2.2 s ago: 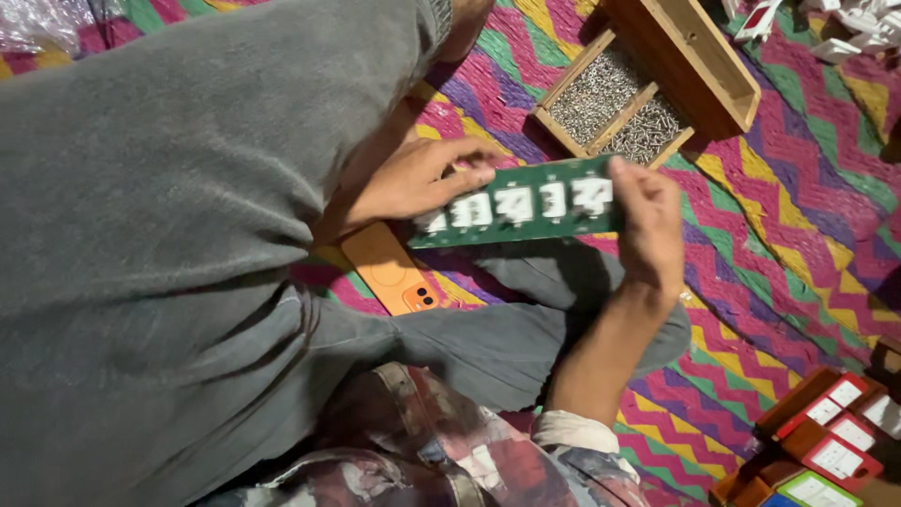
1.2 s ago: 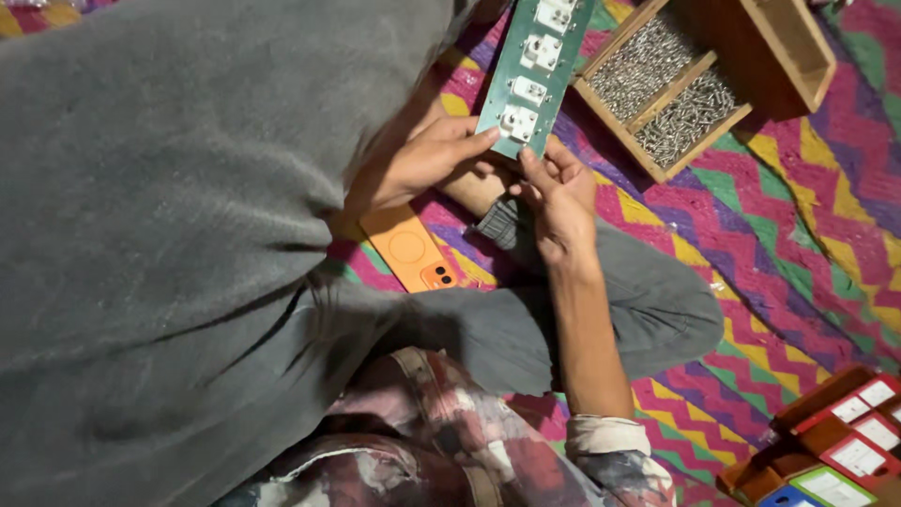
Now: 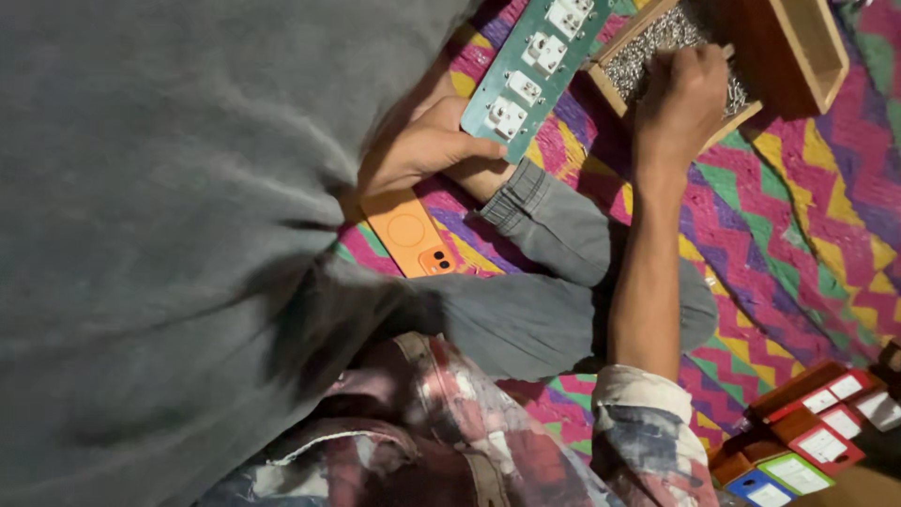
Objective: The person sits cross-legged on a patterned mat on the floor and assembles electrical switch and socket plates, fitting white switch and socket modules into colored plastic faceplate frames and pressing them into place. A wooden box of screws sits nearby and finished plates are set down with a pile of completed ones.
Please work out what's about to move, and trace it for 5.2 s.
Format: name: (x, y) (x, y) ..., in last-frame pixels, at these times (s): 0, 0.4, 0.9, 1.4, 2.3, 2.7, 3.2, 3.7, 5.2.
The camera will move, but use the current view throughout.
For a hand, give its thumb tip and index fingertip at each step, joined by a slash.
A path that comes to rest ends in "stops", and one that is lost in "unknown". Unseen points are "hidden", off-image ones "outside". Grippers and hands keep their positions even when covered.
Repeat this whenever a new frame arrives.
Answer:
dark green switch plate: (542, 56) (538, 64) (529, 64) (529, 62) (531, 60) (531, 59) (529, 60) (522, 57) (536, 58)
left hand: (487, 138)/(488, 106) (491, 143)/(492, 112) (493, 133)/(496, 104) (491, 134)/(495, 106) (490, 137)/(494, 112) (491, 140)/(495, 116) (490, 143)/(495, 121) stops
right hand: (659, 66)/(664, 63) (648, 81)/(647, 72) (520, 145)/(527, 128) (510, 140)/(516, 129) (513, 139)/(517, 125) (513, 134)/(526, 126) (504, 157)/(529, 151) (495, 158)/(514, 134) (487, 169)/(519, 122)

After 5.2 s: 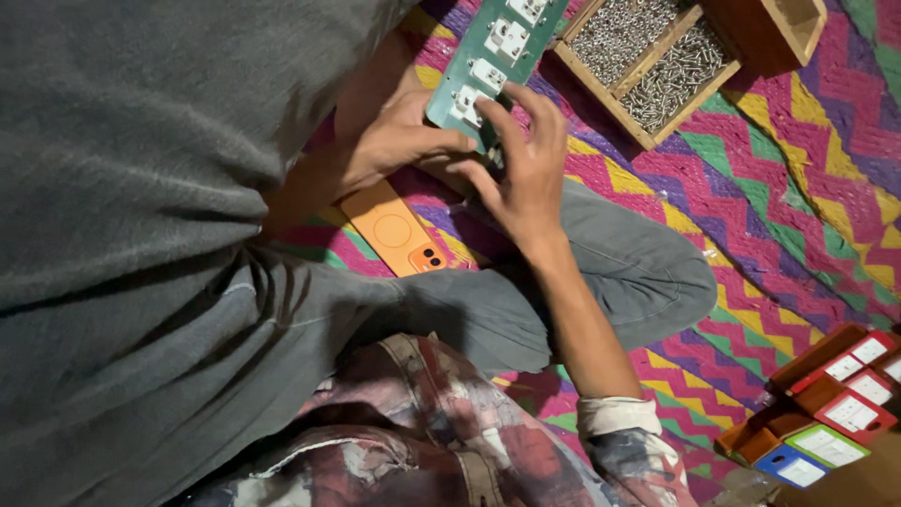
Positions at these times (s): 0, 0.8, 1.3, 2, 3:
dark green switch plate: (504, 45) outside outside outside outside
brown wooden switch box: (774, 28) (774, 28) (774, 28) outside outside
left hand: (473, 128)/(480, 112) (440, 113)/(450, 128) (460, 109)/(465, 124) outside outside
right hand: (469, 162)/(493, 110) outside outside outside outside

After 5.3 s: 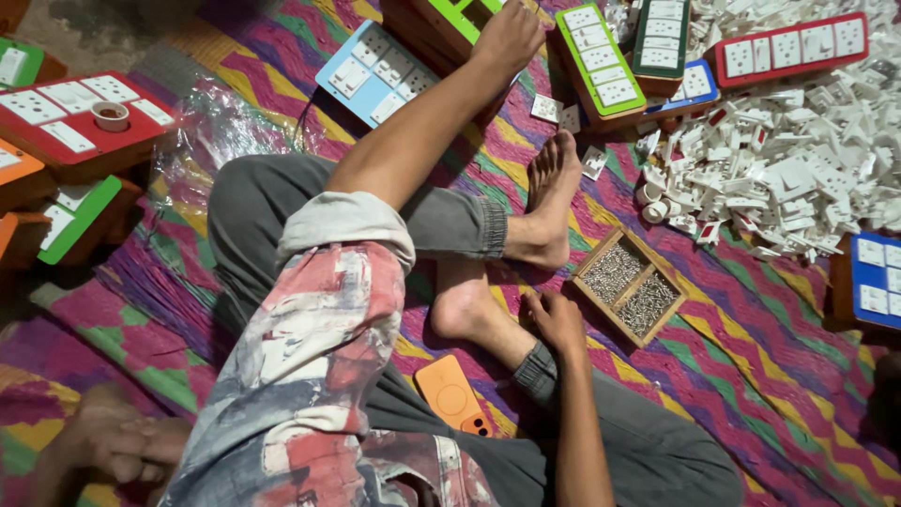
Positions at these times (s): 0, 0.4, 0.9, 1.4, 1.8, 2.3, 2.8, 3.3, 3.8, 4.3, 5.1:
lime green faceplate frame: hidden (526, 50) (568, 407) (522, 448) (482, 435) (464, 446) (465, 434) (480, 400) (508, 407) (491, 399) (619, 379)
orange-sided wooden switch box: hidden (490, 65) (585, 452) (516, 491) (467, 488) (456, 482) (471, 447) (497, 397) (543, 407) (508, 376) (709, 421)
right hand: (526, 291)/(533, 303) (540, 279)/(537, 290) (577, 388)/(589, 360) (532, 437)/(529, 414) (488, 425)/(490, 404) (463, 443)/(471, 426) (468, 429)/(470, 417) (485, 397)/(491, 389) (518, 401)/(510, 389) (498, 397)/(501, 390) (617, 374)/(666, 382)

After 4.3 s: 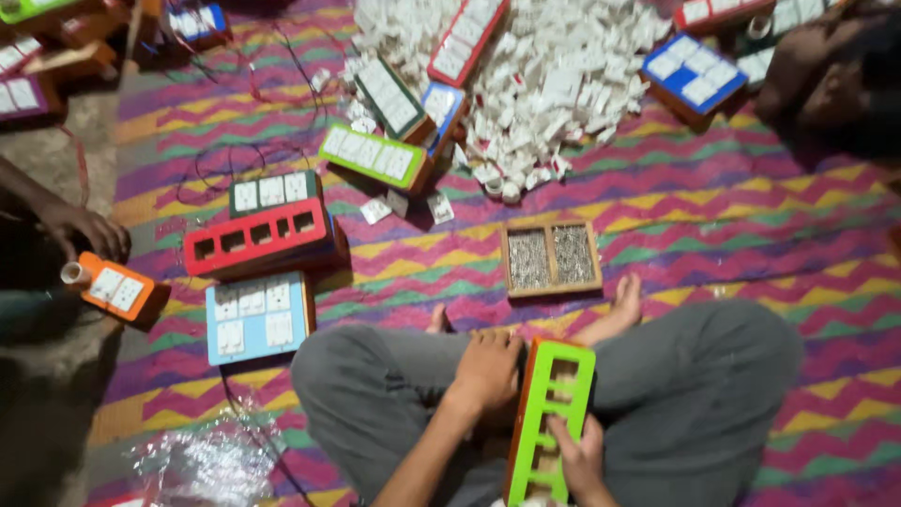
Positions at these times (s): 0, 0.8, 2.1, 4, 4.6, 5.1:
lime green faceplate frame: (552, 425) (596, 329) (647, 216) hidden (564, 334) (604, 353)
orange-sided wooden switch box: (524, 415) (622, 336) (639, 230) (641, 216) stops
left hand: (516, 370)/(516, 336) (585, 386)/(552, 323) (550, 338)/(541, 333) (552, 336)/(543, 328) (506, 329)/(524, 339) (549, 347)/(563, 368)
right hand: (555, 418)/(551, 410) (594, 325)/(629, 293) (651, 217)/(718, 196) unknown

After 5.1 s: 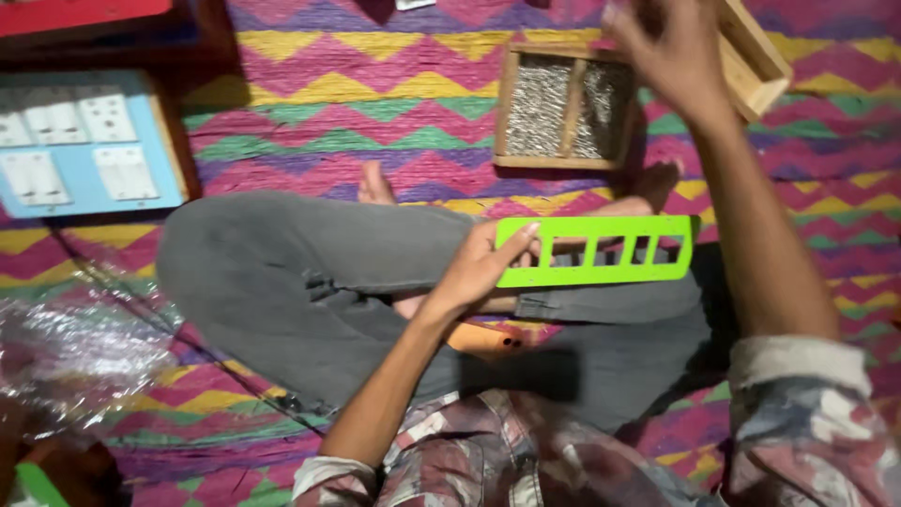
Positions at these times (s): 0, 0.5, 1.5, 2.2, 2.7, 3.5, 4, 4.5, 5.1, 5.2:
lime green faceplate frame: (594, 251) (592, 237) (589, 211) (583, 237) (565, 233) (569, 234) (568, 236) (570, 233) (524, 180) (544, 174)
white socket module: hidden hidden (523, 249) (517, 248) (506, 242) (501, 245) (502, 249) (503, 242) (439, 197) (453, 189)
left hand: (530, 231)/(538, 254) (528, 214)/(542, 232) (472, 218)/(513, 226) (530, 248)/(528, 236) (510, 249)/(505, 217) (508, 251)/(504, 217) (507, 257)/(503, 222) (508, 249)/(505, 212) (446, 203)/(428, 162) (455, 205)/(427, 158)

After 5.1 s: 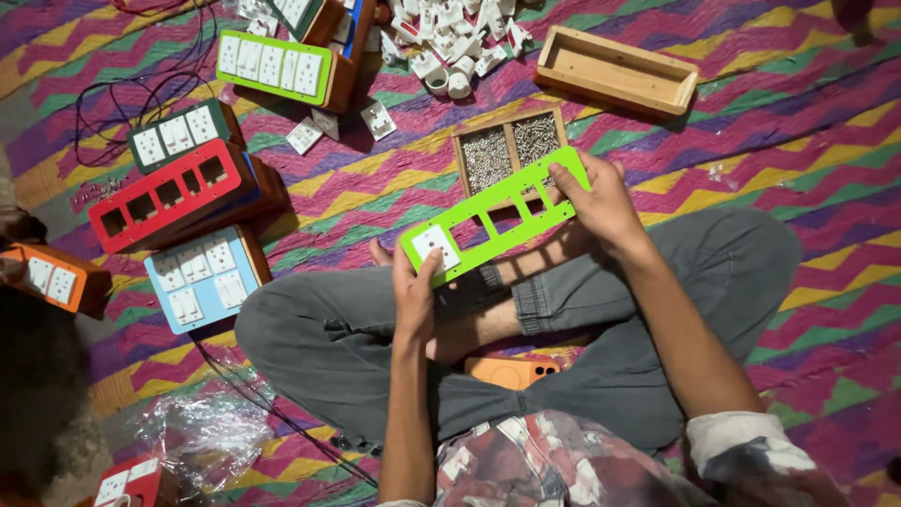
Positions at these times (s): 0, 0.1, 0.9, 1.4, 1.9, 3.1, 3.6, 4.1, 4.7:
lime green faceplate frame: (496, 215) (505, 205) (526, 198) (528, 198) (525, 194) (444, 201) (442, 206) stops
white socket module: (435, 249) (438, 238) (457, 231) (460, 243) (455, 243) (479, 266) stops
left hand: (439, 251)/(421, 227) (443, 249)/(412, 220) (489, 257)/(450, 218) (504, 264)/(444, 228) (502, 262)/(439, 228) (431, 253)/(492, 242) (430, 255)/(489, 242) (424, 253)/(491, 242) (420, 252)/(486, 238)
right hand: (552, 167)/(553, 165) (559, 160)/(557, 164) (587, 147)/(581, 158) (596, 143)/(578, 152) (594, 167)/(575, 154) (568, 163)/(563, 147) (513, 191)/(505, 178) (506, 184)/(506, 178) (498, 182)/(503, 180)

